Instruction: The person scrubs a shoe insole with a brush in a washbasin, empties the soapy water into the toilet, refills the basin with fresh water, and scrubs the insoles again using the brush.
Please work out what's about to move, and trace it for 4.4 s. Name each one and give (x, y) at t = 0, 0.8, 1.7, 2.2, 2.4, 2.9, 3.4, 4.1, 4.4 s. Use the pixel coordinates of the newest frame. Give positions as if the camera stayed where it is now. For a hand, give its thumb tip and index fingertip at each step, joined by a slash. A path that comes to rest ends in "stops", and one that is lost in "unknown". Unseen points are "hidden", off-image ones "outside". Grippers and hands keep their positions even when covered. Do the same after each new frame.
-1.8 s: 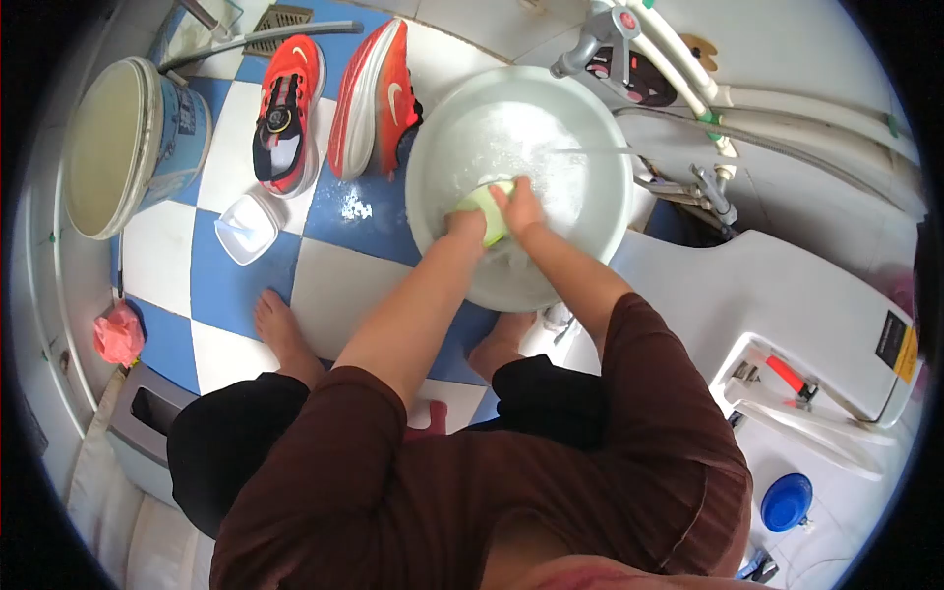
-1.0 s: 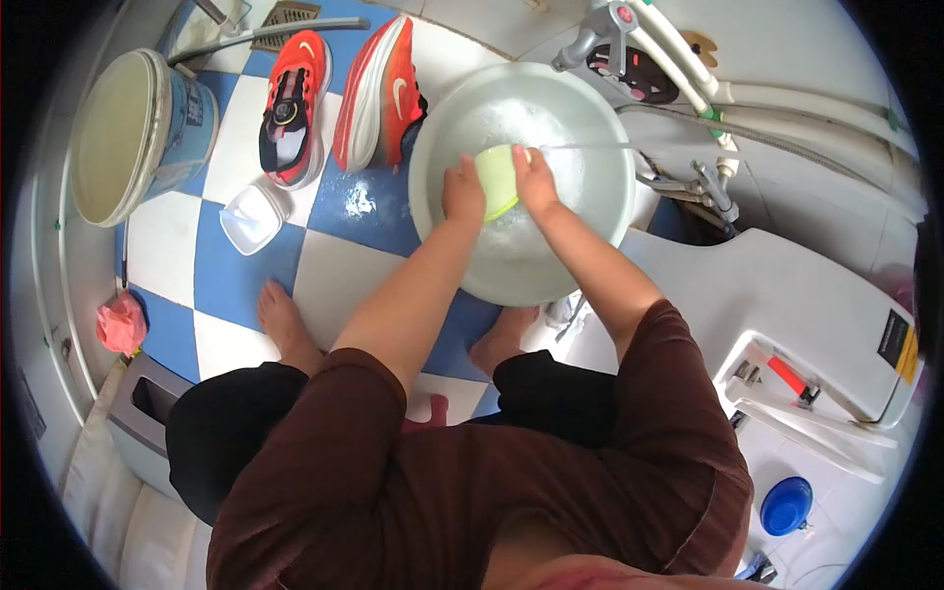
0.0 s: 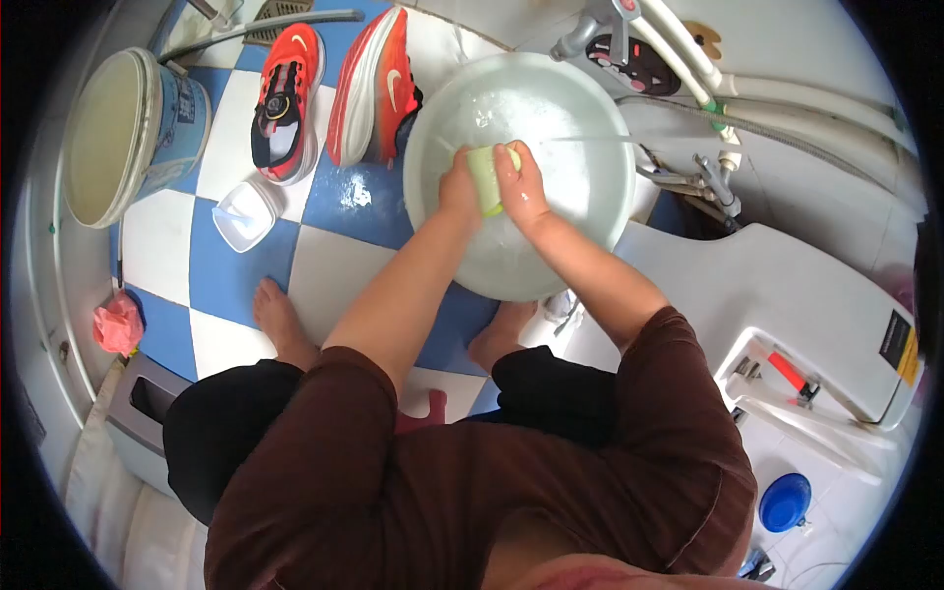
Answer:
pale green insole: (488, 178) (496, 167) (486, 158) (507, 165) (495, 170) (503, 179) (531, 185) (565, 209) (492, 213)
green insole: (491, 206) (496, 190) (481, 188) (510, 187) (491, 141) (474, 139) (532, 167) hidden hidden
left hand: (467, 150)/(480, 162) (467, 139)/(464, 154) (454, 142)/(466, 164) (493, 186)/(461, 166) (490, 191)/(466, 166) (453, 142)/(483, 147) (506, 146)/(521, 160) (545, 208)/(533, 188) (491, 214)/(475, 203)
right hand: (495, 152)/(501, 161) (495, 168)/(503, 164) (500, 174)/(500, 155) (543, 160)/(551, 166) (518, 172)/(530, 171) (542, 169)/(537, 168) (565, 198)/(557, 182) (618, 202)/(614, 185) (593, 287)/(594, 291)

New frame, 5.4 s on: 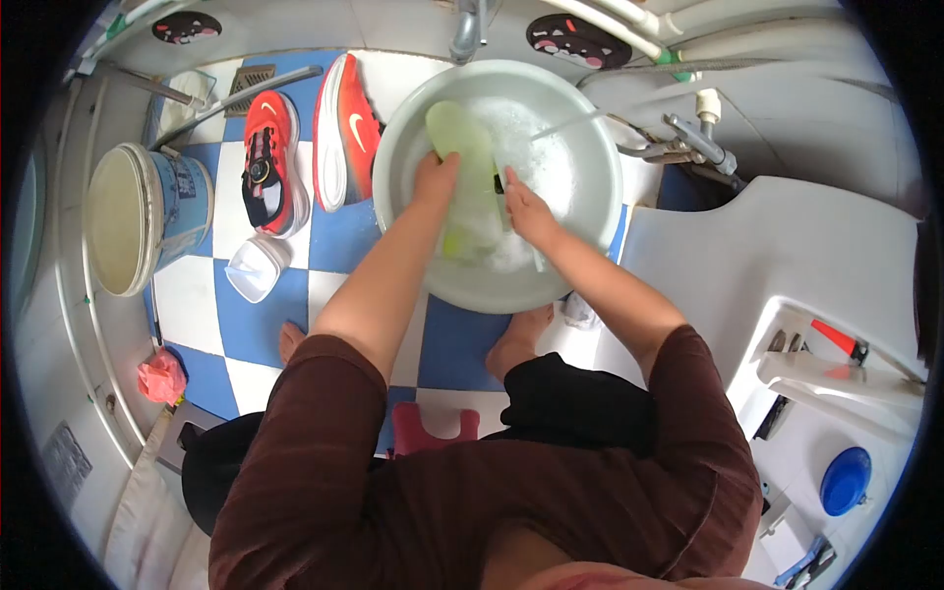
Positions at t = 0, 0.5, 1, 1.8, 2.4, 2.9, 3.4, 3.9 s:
pale green insole: (468, 177) (457, 189) (485, 219) (522, 287) (506, 241) (432, 242) (449, 229) (493, 237)
pale green scrub brush: (503, 192) (479, 173) (456, 159) (529, 318) (481, 194) (409, 226) (432, 215) hidden
left hand: (455, 155)/(453, 154) (450, 177)/(462, 165) (440, 165)/(476, 158) (442, 187)/(546, 164) (442, 170)/(511, 154) (369, 147)/(451, 124) (408, 155)/(477, 141) (458, 131)/(507, 133)
right hand: (506, 191)/(507, 173) (499, 203)/(500, 161) (478, 189)/(472, 149) (533, 313)/(538, 249) (499, 237)/(496, 180) (438, 273)/(440, 216) (462, 256)/(464, 201) (513, 165)/(505, 121)

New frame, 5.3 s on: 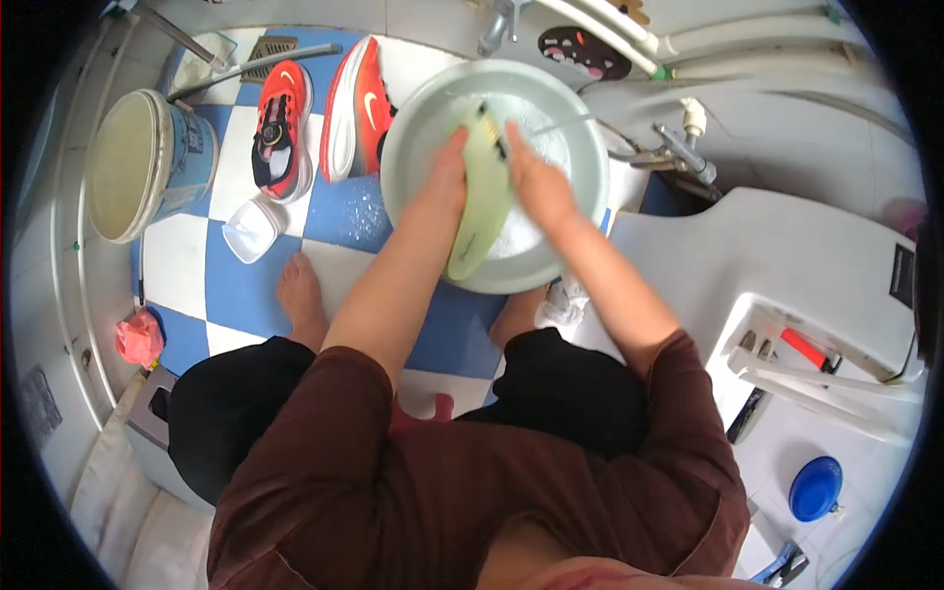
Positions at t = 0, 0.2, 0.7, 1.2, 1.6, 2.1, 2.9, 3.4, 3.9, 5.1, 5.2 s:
pale green insole: (484, 195) (468, 185) (495, 201) (479, 200) hidden hidden (492, 205) (469, 176) (482, 193) (496, 201) (465, 193)
pale green scrub brush: (496, 133) (479, 156) (510, 130) (489, 147) (528, 173) (521, 160) (507, 137) (468, 140) (489, 119) (519, 119) (466, 169)
left hand: (456, 132)/(488, 131) (451, 114)/(489, 113) (475, 136)/(502, 140) (461, 120)/(497, 133) (536, 109)/(566, 135) (520, 78)/(554, 106) (469, 109)/(518, 123) (449, 94)/(493, 106) (464, 105)/(495, 117) (477, 133)/(506, 138) (443, 122)/(480, 116)
right hand: (515, 163)/(516, 124) (495, 199)/(490, 160) (520, 167)/(520, 132) (510, 175)/(507, 141) (548, 190)/(545, 167) (575, 182)/(569, 166) (523, 168)/(521, 126) (496, 174)/(485, 133) (501, 158)/(500, 120) (525, 158)/(525, 122) (490, 207)/(477, 167)

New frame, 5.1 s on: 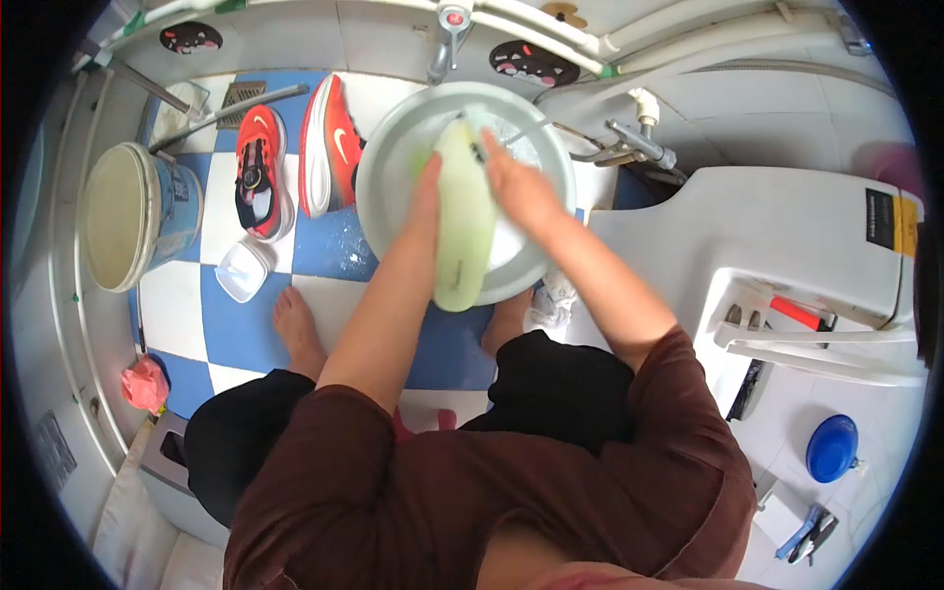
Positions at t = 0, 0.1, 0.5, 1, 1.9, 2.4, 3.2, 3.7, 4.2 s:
pale green insole: (465, 217) (435, 213) (446, 213) (468, 206) (462, 225) (447, 227) (450, 209) (462, 211) (427, 170)
pale green scrub brush: (476, 137) (432, 191) (444, 168) (504, 99) (469, 121) (452, 151) (466, 135) (465, 117) (424, 188)
left hand: (439, 156)/(467, 156) (407, 150)/(440, 140) (419, 154)/(453, 151) (444, 147)/(479, 142) (476, 152)/(477, 150) (437, 141)/(462, 152) (431, 137)/(456, 142) (436, 142)/(458, 142) (399, 139)/(438, 131)
right hand: (486, 173)/(482, 139) (459, 223)/(442, 187) (474, 198)/(459, 159) (510, 128)/(511, 96) (492, 157)/(482, 121) (478, 181)/(466, 143) (486, 171)/(475, 133) (483, 161)/(473, 123) (453, 224)/(436, 185)

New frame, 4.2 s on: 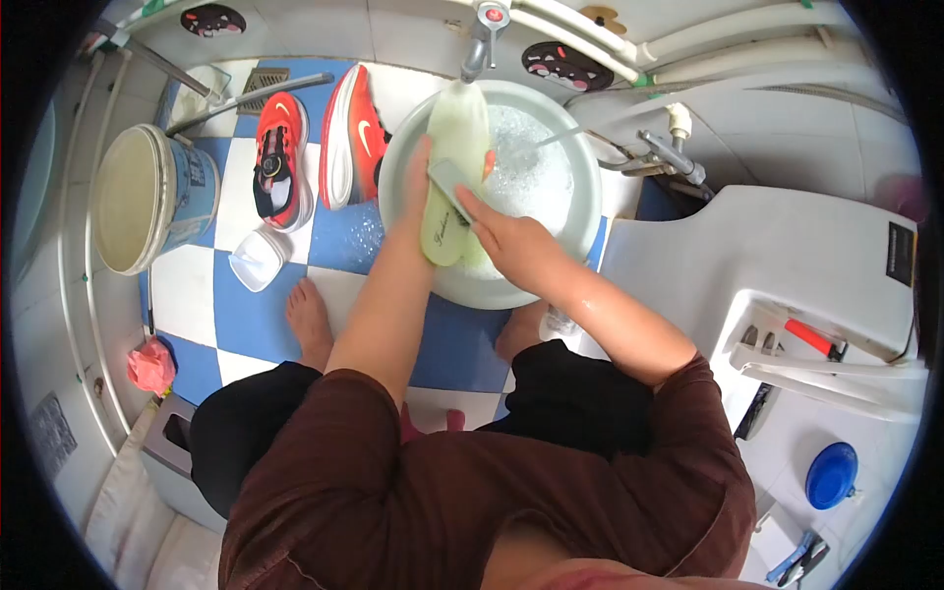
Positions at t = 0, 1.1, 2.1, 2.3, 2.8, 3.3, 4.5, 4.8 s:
pale green insole: (454, 170) (462, 156) (465, 148) (483, 146) (485, 144) (471, 157) (496, 223) (483, 232)
pale green scrub brush: (451, 189) (476, 146) (441, 174) (466, 159) (491, 131) (460, 189) (514, 290) (527, 241)
left hand: (427, 135)/(467, 130) (425, 135)/(470, 127) (408, 134)/(462, 120) (419, 135)/(477, 122) (427, 146)/(478, 133) (450, 156)/(465, 151) (473, 227)/(499, 196) (414, 208)/(501, 188)
right hand: (480, 228)/(465, 186) (494, 188)/(484, 150) (472, 214)/(455, 174) (492, 195)/(480, 156) (505, 173)/(497, 136) (471, 227)/(462, 190) (534, 322)/(555, 278) (564, 277)/(572, 271)

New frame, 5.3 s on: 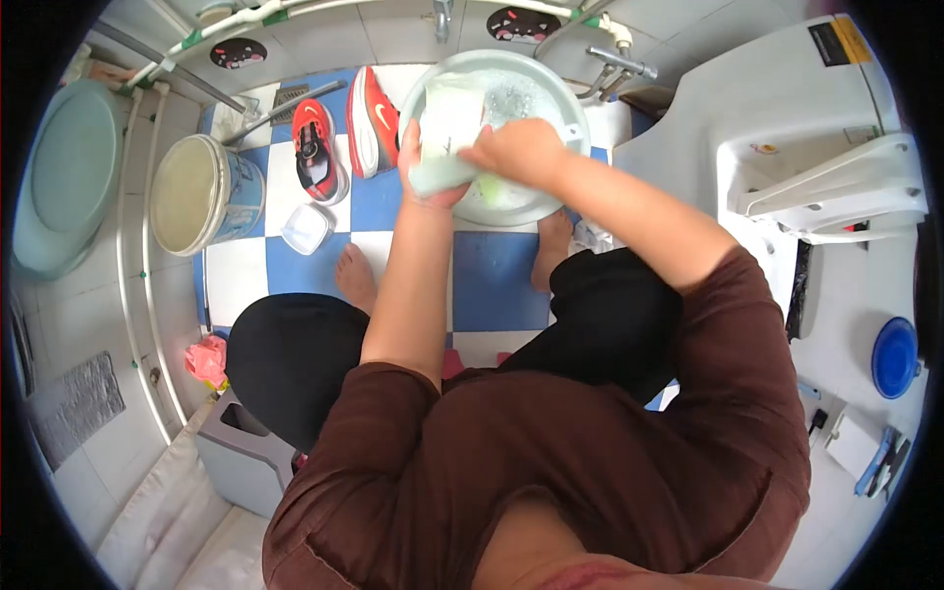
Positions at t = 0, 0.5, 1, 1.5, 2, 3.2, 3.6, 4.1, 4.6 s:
pale green insole: (451, 121) (440, 114) (448, 110) (459, 117) (465, 138) (429, 134) (440, 147) (446, 170) (465, 179)
pale green scrub brush: (445, 173) (438, 165) (444, 166) (457, 137) (466, 124) (431, 135) (434, 133) (434, 141) (462, 110)
left hand: (411, 119)/(453, 94) (389, 119)/(434, 84) (382, 123)/(437, 83) (412, 131)/(448, 109) (427, 135)/(460, 122) (394, 117)/(424, 102) (397, 117)/(434, 100) (407, 117)/(444, 102) (435, 120)/(464, 108)
right hand: (468, 150)/(498, 154) (464, 149)/(493, 159) (467, 151)/(498, 160) (477, 127)/(496, 139) (483, 131)/(493, 144) (462, 152)/(441, 126) (460, 152)/(440, 127) (464, 160)/(442, 138) (478, 129)/(460, 106)

